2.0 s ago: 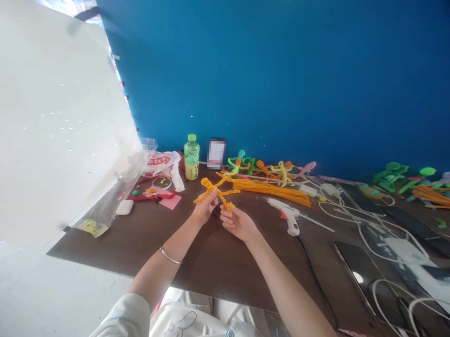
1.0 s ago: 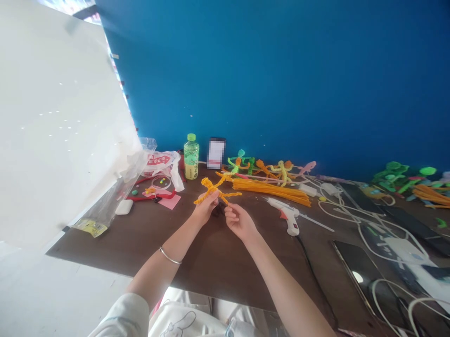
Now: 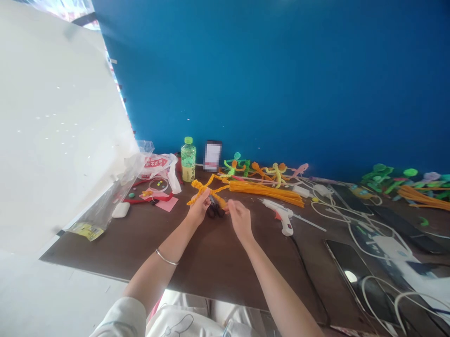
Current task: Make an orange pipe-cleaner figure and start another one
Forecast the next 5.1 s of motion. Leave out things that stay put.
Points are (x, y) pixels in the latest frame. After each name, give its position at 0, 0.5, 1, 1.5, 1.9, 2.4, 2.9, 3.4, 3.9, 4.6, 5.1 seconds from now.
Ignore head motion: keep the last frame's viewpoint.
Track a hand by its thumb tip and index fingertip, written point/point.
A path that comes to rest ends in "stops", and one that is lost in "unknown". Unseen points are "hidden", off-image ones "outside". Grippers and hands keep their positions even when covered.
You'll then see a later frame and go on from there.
orange pipe-cleaner figure: (205, 189) (209, 190) (211, 191) (208, 190) (207, 189) (207, 191) (205, 188) (204, 189) (204, 189) (217, 191) (230, 189)
left hand: (209, 190)/(207, 194) (211, 191)/(210, 197) (216, 195)/(213, 200) (211, 192)/(210, 198) (210, 192)/(209, 197) (211, 192)/(208, 200) (209, 191)/(208, 195) (209, 191)/(208, 196) (208, 190)/(205, 197) (221, 200)/(221, 199) (225, 207)/(227, 204)
right hand: (229, 202)/(226, 209) (223, 209)/(221, 212) (226, 209)/(227, 215) (224, 203)/(224, 210) (222, 209)/(222, 207) (224, 207)/(222, 206) (222, 205)/(220, 212) (223, 206)/(225, 208) (220, 209)/(220, 213) (225, 203)/(222, 206) (231, 201)/(229, 200)

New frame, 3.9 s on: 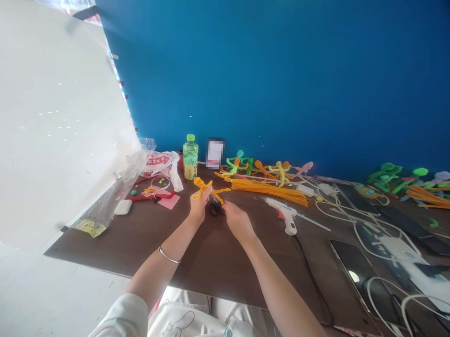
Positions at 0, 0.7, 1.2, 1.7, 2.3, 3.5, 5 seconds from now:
orange pipe-cleaner figure: (206, 187) (219, 189) (232, 187) (228, 190) (212, 185) (210, 188) (211, 190)
left hand: (210, 188)/(207, 195) (223, 198)/(224, 197) (227, 205)/(229, 202) (226, 200)/(228, 197) (219, 194)/(214, 191) (223, 199)/(219, 196) (227, 204)/(226, 199)
right hand: (222, 207)/(222, 211) (228, 201)/(224, 204) (234, 199)/(232, 198) (234, 199)/(231, 200) (225, 203)/(224, 204) (224, 206)/(222, 207) (229, 205)/(227, 207)

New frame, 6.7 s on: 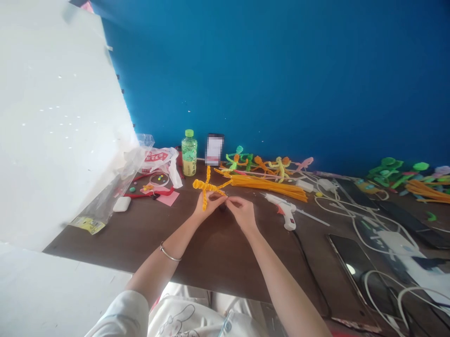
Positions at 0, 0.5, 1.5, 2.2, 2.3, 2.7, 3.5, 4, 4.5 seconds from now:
right hand: (226, 201)/(225, 201) (228, 200)/(228, 198) (230, 198)/(234, 196) (227, 200)/(226, 200) (226, 200)/(226, 200) (225, 199)/(226, 201) (229, 196)/(228, 203) (226, 200)/(228, 199) (228, 200)/(224, 203)

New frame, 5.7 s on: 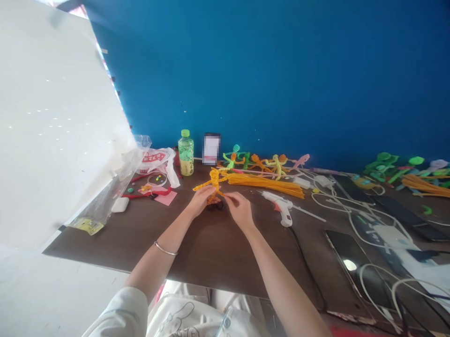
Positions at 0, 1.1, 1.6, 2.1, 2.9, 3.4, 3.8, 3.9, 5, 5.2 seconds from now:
orange pipe-cleaner figure: (214, 183) (217, 187) (204, 178) (198, 177) (213, 182) (222, 188) stops
single orange pipe cleaner: hidden hidden hidden hidden (267, 205) (268, 216) (268, 218) (268, 220) (256, 224) (255, 226)
left hand: (216, 188)/(221, 188) (220, 192)/(224, 194) (212, 186)/(209, 181) (203, 180)/(204, 179) (216, 193)/(218, 189) (220, 198)/(224, 198) (221, 198)/(225, 195) (221, 197)/(225, 195) (222, 194)/(223, 193) (224, 196)/(223, 195)
right hand: (227, 197)/(223, 196) (224, 197)/(223, 198) (241, 178)/(237, 174) (246, 173)/(242, 176) (228, 192)/(225, 194) (229, 200)/(225, 198) (231, 198)/(227, 196) (230, 197)/(228, 197) (226, 197)/(227, 199) (226, 198)/(228, 202)

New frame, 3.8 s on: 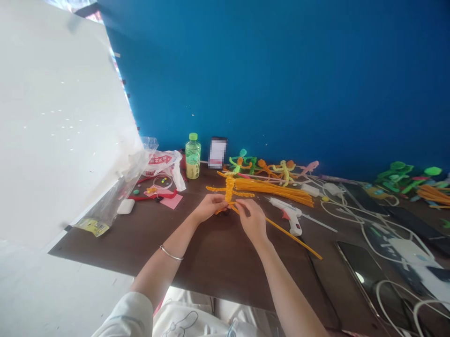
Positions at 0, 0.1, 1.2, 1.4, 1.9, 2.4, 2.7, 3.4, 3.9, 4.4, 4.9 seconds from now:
single orange pipe cleaner: (278, 227) (278, 230) (266, 233) (265, 235) (268, 243) (270, 230) (270, 230) (253, 249) (252, 256) (252, 251) (274, 250)
right hand: (239, 204)/(235, 202) (238, 204)/(236, 203) (234, 204)/(235, 205) (234, 204)/(236, 208) (230, 207)/(229, 208) (233, 207)/(228, 205) (235, 205)/(229, 204) (238, 204)/(238, 203) (236, 206)/(237, 206) (232, 207)/(230, 213) (237, 208)/(235, 203)

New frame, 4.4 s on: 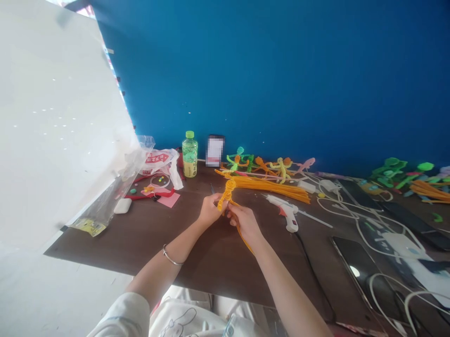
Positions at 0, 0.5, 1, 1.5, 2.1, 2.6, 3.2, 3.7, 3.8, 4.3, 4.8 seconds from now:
single orange pipe cleaner: (249, 247) (271, 246) (274, 248) (282, 256) (276, 251) (274, 239) (297, 266) (293, 264) (296, 273) (272, 236) (272, 233)
right hand: (229, 205)/(227, 211) (234, 205)/(232, 200) (235, 204)/(231, 202) (233, 204)/(231, 204) (234, 205)/(232, 206) (235, 204)/(232, 205) (232, 204)/(230, 207) (233, 209)/(232, 203) (233, 211)/(231, 205) (235, 206)/(228, 203) (237, 203)/(233, 204)

